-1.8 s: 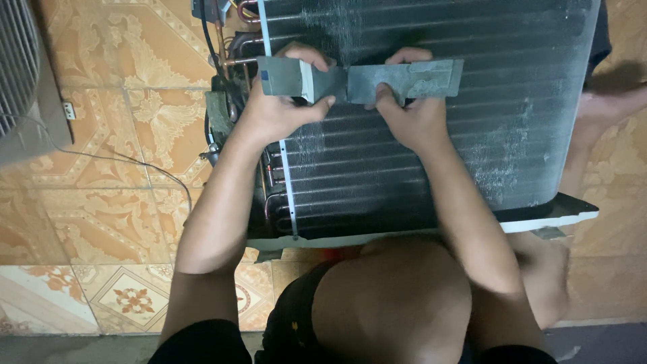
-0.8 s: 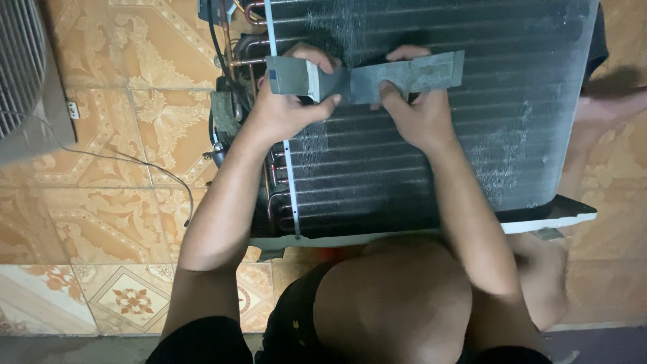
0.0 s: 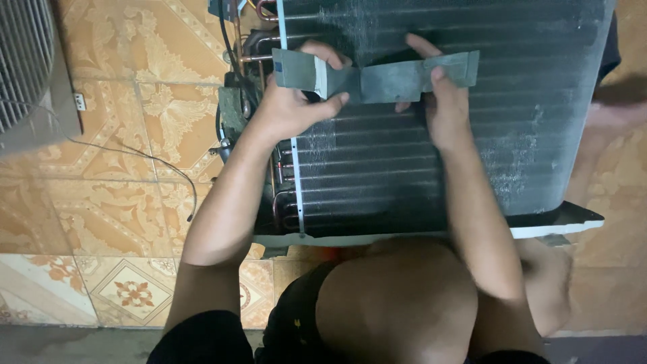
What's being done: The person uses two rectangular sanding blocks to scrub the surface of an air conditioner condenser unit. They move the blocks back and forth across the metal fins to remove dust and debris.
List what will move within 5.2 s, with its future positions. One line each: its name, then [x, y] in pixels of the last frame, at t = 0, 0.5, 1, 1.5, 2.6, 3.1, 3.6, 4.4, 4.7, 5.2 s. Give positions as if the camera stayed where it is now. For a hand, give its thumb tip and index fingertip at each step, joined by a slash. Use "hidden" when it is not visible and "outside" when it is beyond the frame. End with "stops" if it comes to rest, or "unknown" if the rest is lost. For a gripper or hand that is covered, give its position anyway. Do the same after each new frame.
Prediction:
gray rectangular block with white band: [315, 75] [310, 78] [315, 85] [315, 82] [286, 71] [287, 67] [288, 70] [336, 132] [417, 168] [483, 113]
plain gray rectangular block: [420, 78] [418, 75] [413, 77] [415, 78] [417, 76] [404, 84] [401, 81] [577, 139] [575, 207] [639, 150]
left hand: [340, 102]/[338, 67] [335, 102]/[331, 68] [340, 107]/[336, 72] [341, 107]/[337, 69] [315, 88]/[305, 62] [310, 82]/[306, 58] [314, 81]/[308, 62] [370, 143]/[357, 110] [443, 193]/[446, 160] [508, 131]/[514, 101]
right hand: [438, 69]/[411, 40] [419, 78]/[417, 52] [402, 94]/[410, 54] [406, 92]/[407, 61] [405, 94]/[418, 58] [391, 99]/[399, 67] [392, 95]/[399, 63] [607, 142]/[575, 122] [572, 198]/[567, 187] [612, 136]/[632, 123]

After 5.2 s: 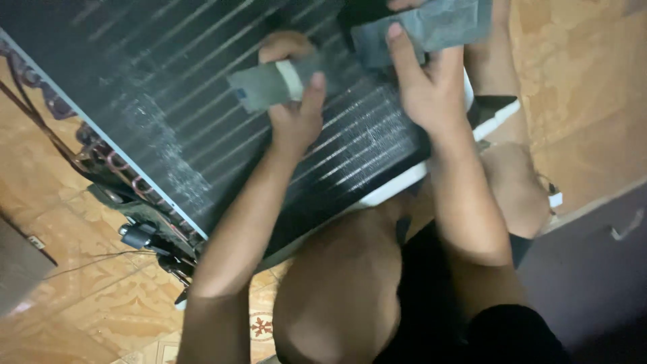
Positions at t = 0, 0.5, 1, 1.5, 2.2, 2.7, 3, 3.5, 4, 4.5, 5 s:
gray rectangular block with white band: [281, 82] [214, 77] [227, 69] [231, 72] [243, 77] [240, 76] [238, 77] [237, 73] [243, 65] [233, 72] [231, 73]
plain gray rectangular block: [425, 29] [367, 24] [371, 30] [373, 47] [334, 49] [331, 47] [331, 48] [332, 49] [340, 37] [328, 49] [325, 47]
left hand: [318, 81]/[297, 54] [221, 69]/[232, 52] [241, 53]/[240, 43] [248, 63]/[245, 53] [271, 61]/[265, 71] [271, 63]/[262, 71] [268, 65]/[262, 68] [260, 71]/[253, 75] [267, 67]/[260, 59] [257, 65]/[255, 62] [255, 65]/[249, 61]
right hand: [395, 31]/[398, 9] [334, 15]/[326, 2] [345, 26]/[340, 5] [341, 37]/[334, 20] [309, 53]/[300, 29] [305, 52]/[296, 31] [304, 56]/[296, 41] [304, 57]/[299, 42] [316, 60]/[310, 37] [321, 44]/[295, 43] [315, 45]/[291, 48]

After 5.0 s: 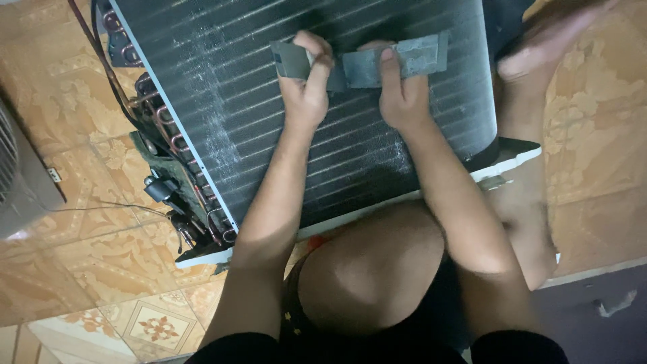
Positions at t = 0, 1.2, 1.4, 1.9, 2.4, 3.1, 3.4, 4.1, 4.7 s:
right hand: [388, 57]/[363, 54] [388, 61]/[378, 78] [387, 59]/[377, 72] [388, 59]/[378, 77] [390, 61]/[380, 78] [389, 60]/[381, 62] [388, 61]/[379, 71] [387, 58]/[379, 66] [385, 58]/[368, 57]

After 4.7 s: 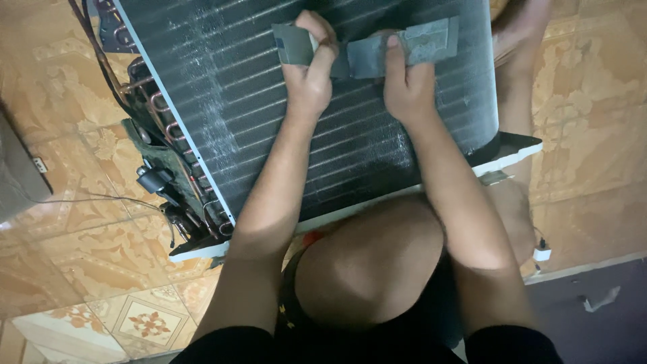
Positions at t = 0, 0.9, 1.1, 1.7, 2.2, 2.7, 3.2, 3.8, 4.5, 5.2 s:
gray rectangular block with white band: [306, 48] [309, 53] [309, 53] [303, 57] [303, 59] [302, 62] [311, 58] [392, 128] [354, 129] [354, 129]
plain gray rectangular block: [402, 48] [403, 49] [403, 48] [405, 49] [403, 52] [404, 54] [400, 52] [394, 57] [393, 65] [488, 85]
left hand: [330, 48]/[329, 46] [338, 52]/[335, 50] [334, 52]/[334, 49] [331, 56]/[328, 52] [333, 59]/[329, 50] [330, 58]/[329, 55] [339, 62]/[331, 57] [367, 135]/[385, 102] [313, 125]/[320, 120] [336, 122]/[345, 123]
right hand: [394, 47]/[375, 46] [378, 46]/[364, 42] [379, 46]/[368, 39] [379, 47]/[366, 40] [379, 50]/[368, 43] [381, 49]/[371, 40] [378, 53]/[378, 55] [376, 59]/[374, 54] [367, 68]/[377, 60] [469, 82]/[448, 91]

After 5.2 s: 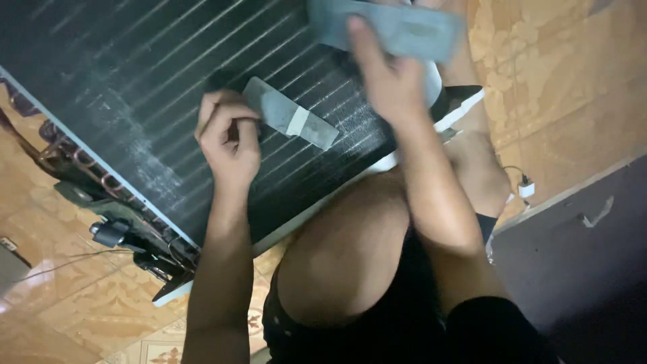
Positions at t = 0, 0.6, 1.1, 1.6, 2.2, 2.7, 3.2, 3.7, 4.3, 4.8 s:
gray rectangular block with white band: [290, 114] [274, 86] [244, 57] [246, 85] [235, 82] [263, 95] [251, 103] [248, 99] [262, 103] [266, 102]
plain gray rectangular block: [386, 28] [408, 90] [409, 86] [410, 87] [412, 82] [404, 89] [367, 107] [359, 118] stops
left hand: [249, 116]/[256, 115] [309, 142]/[303, 119] [239, 103]/[244, 87] [235, 107]/[217, 100] [217, 98]/[203, 85] [239, 108]/[199, 66] [210, 113]/[212, 98] [235, 108]/[219, 74] [247, 94]/[230, 76] [261, 104]/[237, 85]
right hand: [361, 32]/[354, 48] [389, 81]/[400, 69] [389, 80]/[395, 65] [391, 79]/[395, 67] [415, 83]/[435, 47] [388, 90]/[402, 61] [354, 111]/[356, 81] [340, 121]/[346, 114] [331, 119]/[345, 136] [332, 120]/[349, 133]

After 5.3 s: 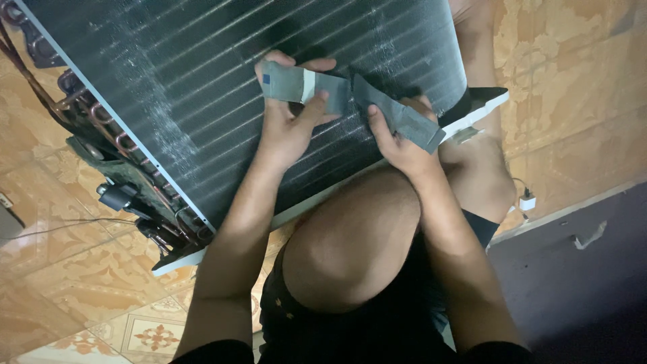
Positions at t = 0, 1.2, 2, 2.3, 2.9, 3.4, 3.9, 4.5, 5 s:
gray rectangular block with white band: [306, 86] [323, 78] [331, 96] [326, 93] [317, 86] [309, 84] [313, 71] [315, 64] [323, 68]
plain gray rectangular block: [397, 114] [416, 111] [413, 113] [412, 111] [408, 112] [409, 103] [406, 82] [386, 95] [361, 133]
left hand: [323, 95]/[290, 66] [347, 105]/[314, 43] [352, 114]/[340, 77] [349, 112]/[338, 74] [345, 102]/[326, 59] [330, 104]/[321, 64] [308, 76]/[309, 51] [318, 87]/[282, 37] [332, 82]/[319, 57]
right hand: [374, 106]/[385, 124] [383, 113]/[389, 109] [421, 117]/[430, 110] [419, 113]/[425, 102] [413, 111]/[430, 103] [417, 102]/[428, 94] [412, 99]/[436, 66] [403, 109]/[402, 85] [342, 146]/[368, 128]

